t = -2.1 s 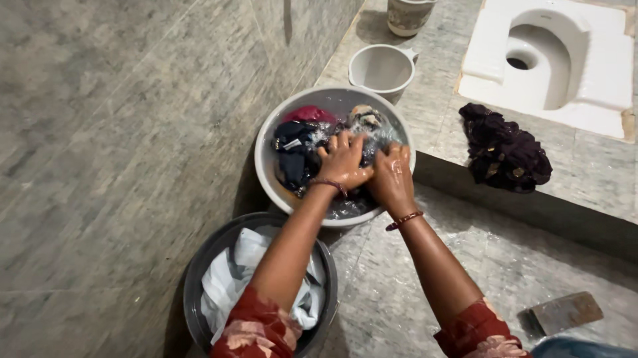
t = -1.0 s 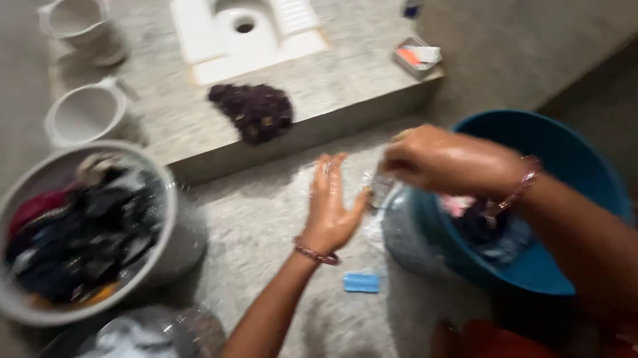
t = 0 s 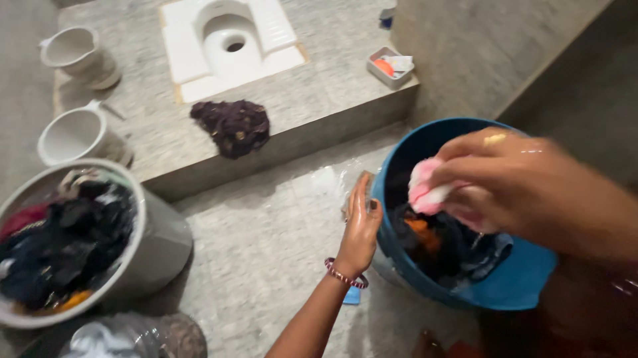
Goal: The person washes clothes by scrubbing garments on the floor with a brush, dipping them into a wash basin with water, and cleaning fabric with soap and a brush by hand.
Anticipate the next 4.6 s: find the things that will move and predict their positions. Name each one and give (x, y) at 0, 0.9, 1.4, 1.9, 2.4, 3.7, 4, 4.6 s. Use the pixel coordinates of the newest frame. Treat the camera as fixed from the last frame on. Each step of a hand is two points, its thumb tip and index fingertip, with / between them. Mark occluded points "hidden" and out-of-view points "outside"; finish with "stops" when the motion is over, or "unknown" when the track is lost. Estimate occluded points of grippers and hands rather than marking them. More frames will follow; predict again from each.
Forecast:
pink and white dotted cloth: (431, 189) (248, 269) (267, 267) (270, 263) (265, 259) (273, 256) (280, 256) (283, 259)
blue soap bar: (352, 295) (352, 295) (352, 295) (333, 281) (300, 267) (273, 285) (250, 282) (251, 266)
left hand: (376, 203)/(362, 175) (221, 276)/(219, 276) (269, 310)/(256, 290) (283, 284)/(273, 275) (261, 275)/(263, 265) (287, 313)/(251, 293) (280, 308)/(245, 285) (282, 308)/(246, 282)
right hand: (431, 201)/(413, 182) (284, 227)/(276, 226) (330, 284)/(320, 268) (341, 284)/(338, 275) (298, 281)/(297, 260) (276, 295)/(275, 279) (267, 288)/(255, 280) (276, 268)/(263, 255)

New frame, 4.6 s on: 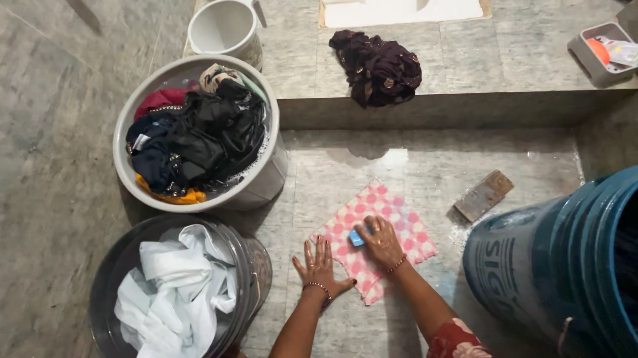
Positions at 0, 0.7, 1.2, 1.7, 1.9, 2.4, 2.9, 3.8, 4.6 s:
pink and white dotted cloth: (377, 237) (379, 236) (380, 235) (378, 235) (379, 238) (388, 237) (387, 235) (396, 235) (380, 232)
blue soap bar: (358, 237) (352, 260) (379, 248) (420, 308) stops
wooden scrub brush: (483, 195) (483, 195) (483, 195) (483, 195) (484, 193) (334, 252) (346, 258) (335, 253) (415, 225)
left hand: (354, 283)/(325, 239) (357, 285)/(328, 241) (356, 280)/(328, 239) (356, 277)/(326, 237) (346, 256)/(323, 230) (319, 254)/(317, 256) (322, 263)/(316, 266) stops
right hand: (361, 240)/(354, 222) (366, 262)/(353, 247) (384, 257)/(376, 247) (422, 251)/(436, 245) (450, 198)/(485, 183) (354, 262)/(338, 242) (368, 265)/(353, 242) (351, 258)/(347, 232) (401, 243)/(407, 220)

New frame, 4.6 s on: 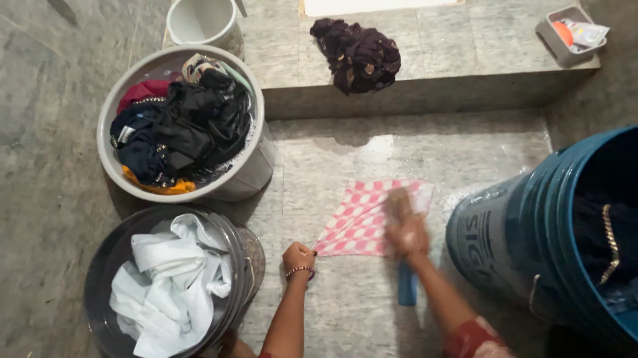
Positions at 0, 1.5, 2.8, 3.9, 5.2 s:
pink and white dotted cloth: (369, 219) (370, 219) (365, 230) (376, 205) (379, 191)
wooden scrub brush: (401, 209) (402, 214) (417, 233) (339, 236) (400, 207)
left hand: (316, 251)/(307, 254) (315, 251)/(309, 253) (346, 272)/(340, 270) (337, 256)/(316, 234) (369, 201)/(370, 197)
right hand: (388, 227)/(394, 205) (402, 233)/(410, 206) (401, 247)/(419, 224) (367, 215)/(361, 196) (399, 207)/(403, 200)

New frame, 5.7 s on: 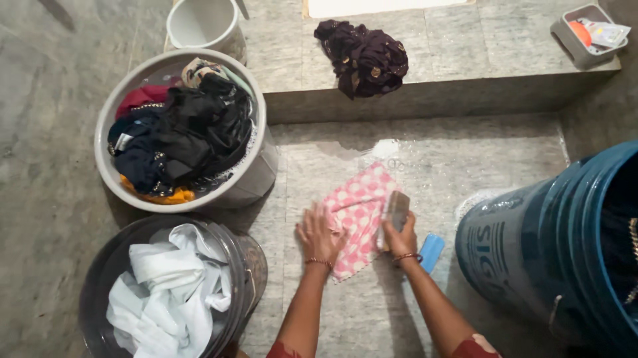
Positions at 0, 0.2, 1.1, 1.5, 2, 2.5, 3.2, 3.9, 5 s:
pink and white dotted cloth: (357, 214) (369, 208) (353, 226) (349, 228) (365, 215) (369, 212) (370, 221) (385, 212) (372, 216)
wooden scrub brush: (396, 215) (333, 229) (354, 213) (381, 208) (367, 244) (363, 245) (429, 199) (342, 225) (391, 226)
left hand: (340, 231)/(320, 212) (356, 264)/(333, 235) (347, 284)/(328, 248) (346, 281)/(327, 247) (345, 278)/(327, 245) (343, 278)/(329, 247) (344, 279)/(331, 248) stops
right hand: (383, 221)/(404, 209) (344, 240)/(352, 209) (365, 223)/(365, 199) (378, 224)/(387, 202) (379, 254)/(377, 231) (377, 257)/(374, 230) (406, 214)/(420, 189) (356, 239)/(352, 215) (379, 246)/(381, 223)

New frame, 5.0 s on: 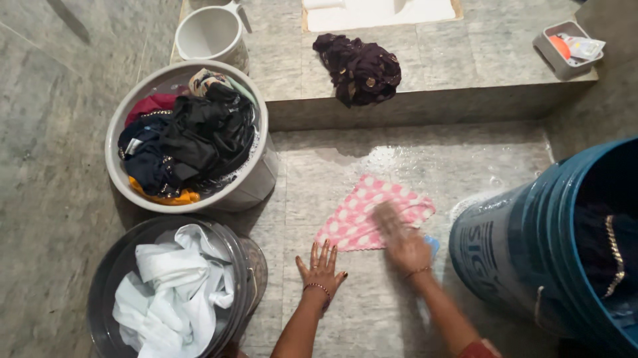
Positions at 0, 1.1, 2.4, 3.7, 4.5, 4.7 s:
blue soap bar: (432, 246) (432, 246) (432, 246) (432, 246) (432, 246) (419, 239)
wooden scrub brush: (389, 222) (430, 199) (363, 209) (407, 182) (452, 200) (452, 200)
left hand: (346, 275)/(335, 247) (348, 272)/(337, 245) (346, 270)/(335, 242) (348, 257)/(331, 232) stops
right hand: (378, 241)/(379, 219) (414, 211)/(429, 192) (362, 232)/(370, 209) (396, 201)/(406, 182) (408, 247)/(437, 228) (406, 256)/(434, 236)

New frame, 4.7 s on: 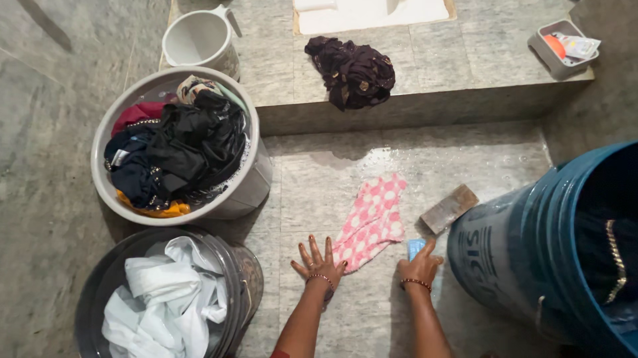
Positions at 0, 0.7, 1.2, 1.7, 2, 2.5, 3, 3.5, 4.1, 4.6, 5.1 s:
pink and white dotted cloth: (372, 222) (362, 222) (371, 222) (363, 229) (358, 235) (378, 229) (371, 228) (350, 234) (366, 222) (369, 221) (374, 217)
blue soap bar: (416, 249) (364, 195) (399, 247) (397, 268) stops
wooden scrub brush: (449, 209) (449, 209) (449, 209) (449, 209) (449, 209) (449, 209) (458, 197) (398, 199) (321, 250) (326, 248) (339, 234)
left hand: (346, 265)/(328, 238) (346, 259)/(327, 235) (345, 260)/(326, 236) (359, 254)/(337, 228) (344, 255)/(335, 230) (354, 248)/(337, 223) (346, 251)/(323, 229) (313, 256)/(285, 245) (320, 253)/(287, 245) stops
right hand: (403, 261)/(432, 240) (360, 215)/(362, 201) (388, 245)/(403, 237) (362, 207)/(375, 191) (358, 233)/(358, 228) (383, 199)/(390, 189) (420, 209)/(456, 193) (385, 219)/(398, 194) (339, 250)/(336, 231) (349, 253)/(341, 230) (348, 253)/(343, 229)

